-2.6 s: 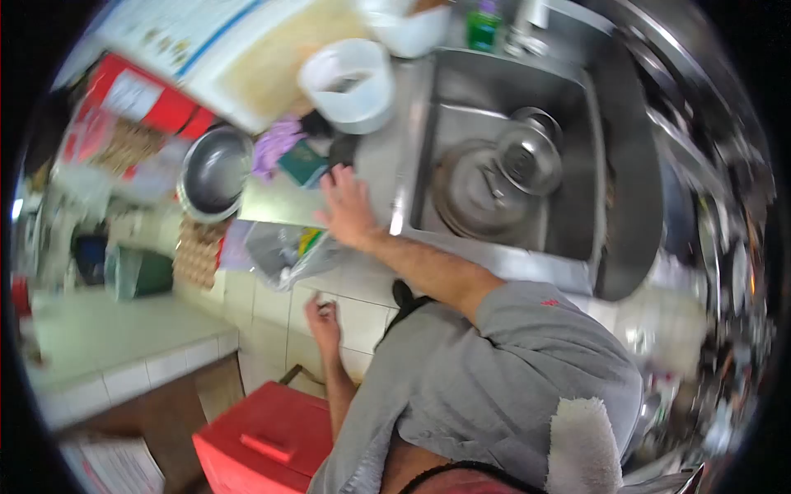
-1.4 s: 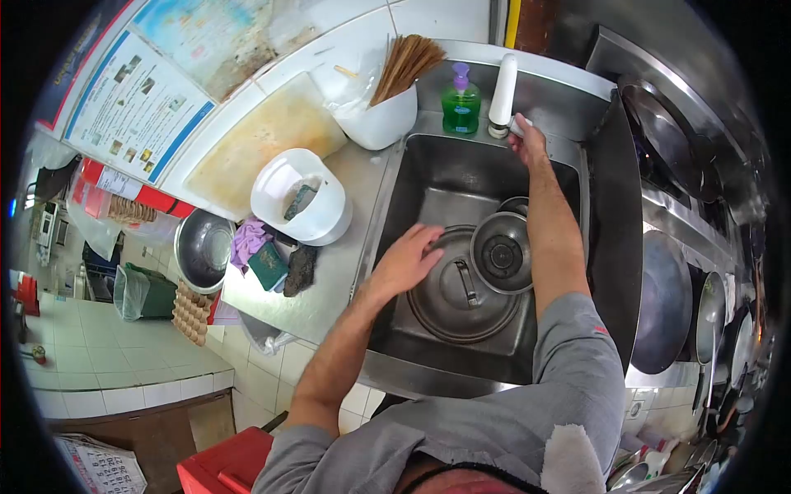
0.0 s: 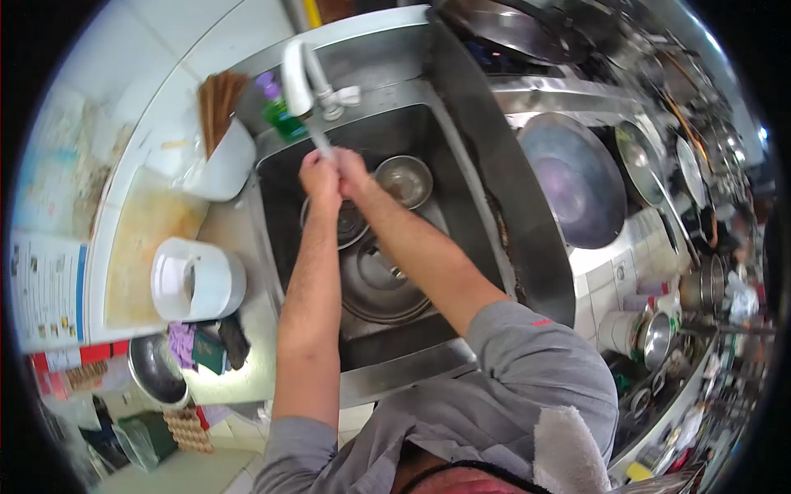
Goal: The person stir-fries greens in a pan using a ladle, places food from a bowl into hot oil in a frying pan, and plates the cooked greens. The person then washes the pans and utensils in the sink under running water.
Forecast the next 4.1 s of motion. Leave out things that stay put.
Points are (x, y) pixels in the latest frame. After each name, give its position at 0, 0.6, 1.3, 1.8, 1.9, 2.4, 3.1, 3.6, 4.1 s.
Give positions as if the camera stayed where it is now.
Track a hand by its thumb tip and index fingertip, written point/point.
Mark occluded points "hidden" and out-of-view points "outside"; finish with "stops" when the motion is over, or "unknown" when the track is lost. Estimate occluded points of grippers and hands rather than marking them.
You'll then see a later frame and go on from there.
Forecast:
small steel bowl: (403, 182) (403, 182) (386, 170) (332, 211) stops
left hand: (330, 154)/(329, 150) (331, 159)/(332, 163) (326, 302)/(327, 302) (326, 324)/(326, 322) (317, 335)/(318, 333) (304, 353)/(307, 357) (305, 367)/(289, 354) (364, 399)/(360, 384) (457, 429)/(462, 418)
right hand: (326, 147)/(323, 153) (368, 160)/(371, 162) (398, 177)/(407, 171) (337, 192)/(336, 184) (332, 182)/(333, 175) (340, 116)/(348, 112) (355, 214)/(348, 210) (471, 414)/(470, 416) (517, 447)/(527, 435)

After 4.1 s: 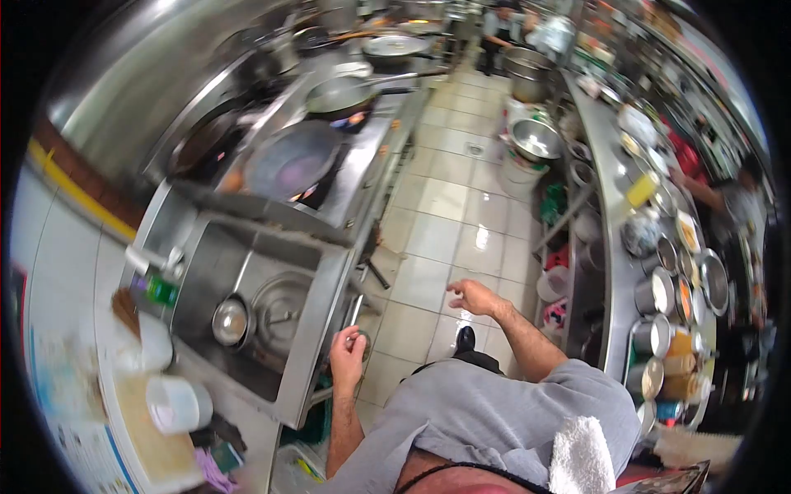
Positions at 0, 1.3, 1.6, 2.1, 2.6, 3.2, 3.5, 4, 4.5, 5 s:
shiny steel food bowl: hidden (629, 124) (629, 124) (633, 148) (593, 112) (476, 111) (465, 113) (457, 111) (458, 112) (415, 91)
breaded fillet: hidden hidden hidden hidden hidden (484, 126) (470, 125) (462, 123) (463, 124) (423, 106)
left hand: (361, 338)/(355, 328) (571, 17)/(577, 22) (536, 25)/(536, 18) (497, 126)/(492, 127) (514, 109)/(506, 108) (386, 187)/(388, 189) (360, 195)/(364, 193) (364, 189)/(366, 188) (368, 189)/(370, 186) (404, 107)/(404, 113)
right hand: (453, 304)/(450, 290) (687, 122)/(677, 113) (630, 78)/(630, 73) (630, 143)/(628, 150) (595, 118)/(595, 120) (496, 112)/(485, 109) (484, 112)/(473, 109) (476, 109)/(467, 107) (477, 110)/(468, 107) (435, 92)/(426, 92)

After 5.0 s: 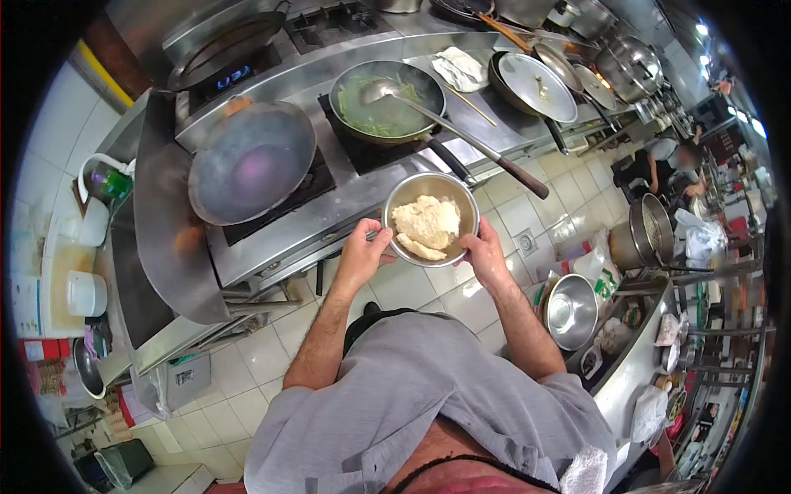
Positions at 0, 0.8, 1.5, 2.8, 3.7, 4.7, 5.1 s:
shiny steel food bowl: (430, 219) (299, 189) (253, 61) (237, 63) (236, 68) (240, 65) (233, 73)
breaded fillet: hidden hidden (257, 59) (231, 31) (231, 31) hidden hidden
breaded fillet: hidden hidden hidden hidden (230, 72) (226, 73) (227, 55)
breaded fillet: (420, 248) (299, 224) (259, 75) (245, 68) (245, 73) (250, 72) (243, 78)
left hand: (388, 231)/(386, 233) (272, 209)/(272, 219) (232, 84)/(235, 89) (224, 82)/(228, 88) (223, 89)/(227, 94) (228, 86)/(232, 92) (221, 94)/(225, 99)
right hand: (462, 241)/(458, 223) (329, 193)/(287, 164) (274, 59)/(254, 59) (231, 71)/(227, 65) (230, 37)/(225, 34) (240, 66)/(225, 67) (228, 53)/(221, 53)

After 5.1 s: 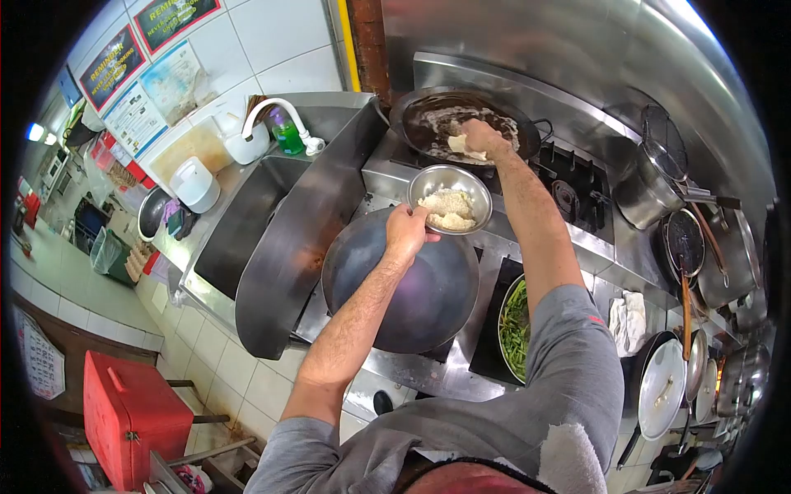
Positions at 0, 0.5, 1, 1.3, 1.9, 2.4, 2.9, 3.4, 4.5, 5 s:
shiny steel food bowl: (450, 200) (452, 200) (452, 201) (446, 212) (461, 203) (456, 191) (461, 186) (475, 182) (470, 159) (349, 169)
breaded fillet: (454, 222) (452, 222) (444, 129) (452, 152) (464, 147) hidden hidden hidden hidden hidden
breaded fillet: hidden hidden (452, 211) (444, 221) (450, 209) (469, 120) (472, 135) hidden hidden hidden
breaded fillet: hidden hidden hidden hidden hidden (454, 197) (463, 195) (482, 196) (486, 119) (428, 143)
left hand: (424, 208)/(424, 213) (426, 206)/(427, 213) (425, 207)/(427, 214) (414, 216)/(415, 225) (428, 206)/(428, 213) (425, 194)/(425, 202) (430, 187)/(429, 197) (450, 184)/(447, 192) (443, 162)/(444, 170) (305, 184)/(314, 189)
right hand: (465, 142)/(459, 132) (464, 222)/(442, 204) (454, 130)/(445, 118) (445, 144)/(442, 136) (459, 210)/(444, 193) (473, 121)/(471, 110) (469, 179)/(446, 160) (487, 200)/(472, 181) (481, 124)/(475, 109) (480, 3)/outside

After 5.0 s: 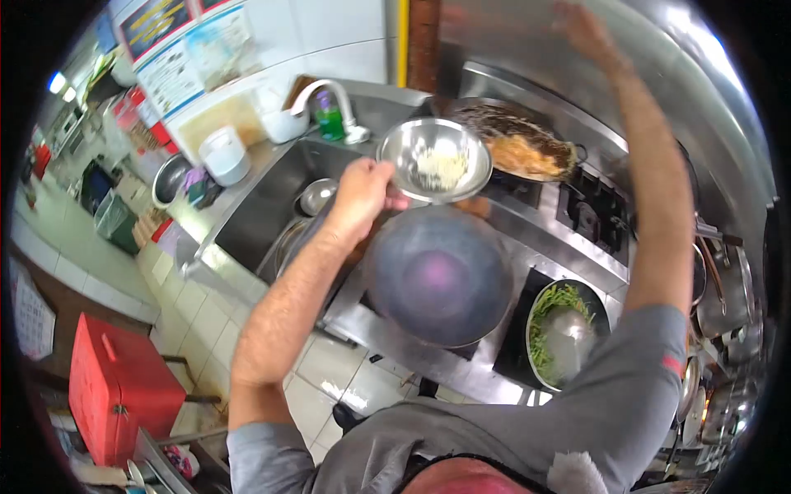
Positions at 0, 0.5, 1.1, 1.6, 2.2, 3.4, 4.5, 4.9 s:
white faucet handle: (360, 133) (360, 133) (360, 133) (360, 133) (364, 133) (356, 131) (268, 193) hidden
shiny steel food bowl: (434, 161) (280, 224) (214, 260) (168, 243) (314, 200) (324, 198) stops

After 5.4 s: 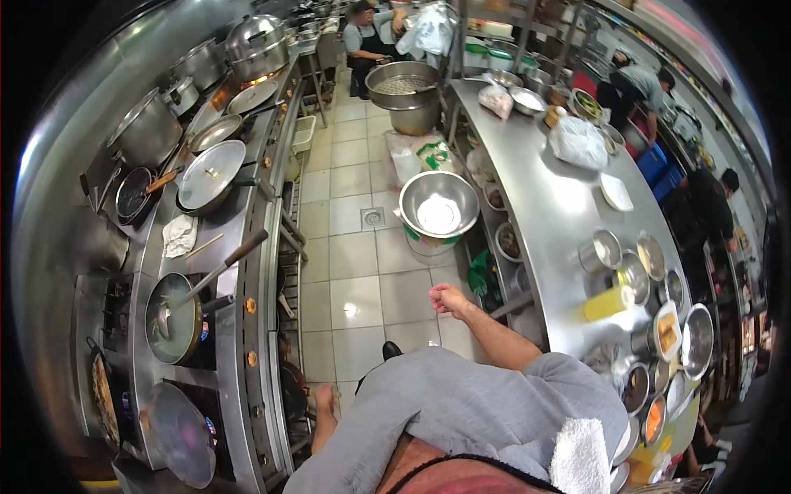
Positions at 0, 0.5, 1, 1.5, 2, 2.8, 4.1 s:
long metal tongs: hidden hidden hidden (457, 44) (427, 47) (238, 172) (175, 493)
left hand: (333, 385)/(332, 387) (324, 329)/(324, 332) (373, 327)/(376, 336) (365, 299)/(368, 309) (366, 300)/(367, 310) (416, 392)/(422, 393) outside
right hand: (429, 293)/(431, 293) (435, 150)/(434, 149) (446, 54)/(457, 56) (446, 48)/(452, 52) (432, 37)/(429, 41) (220, 145)/(222, 164) outside/(156, 488)

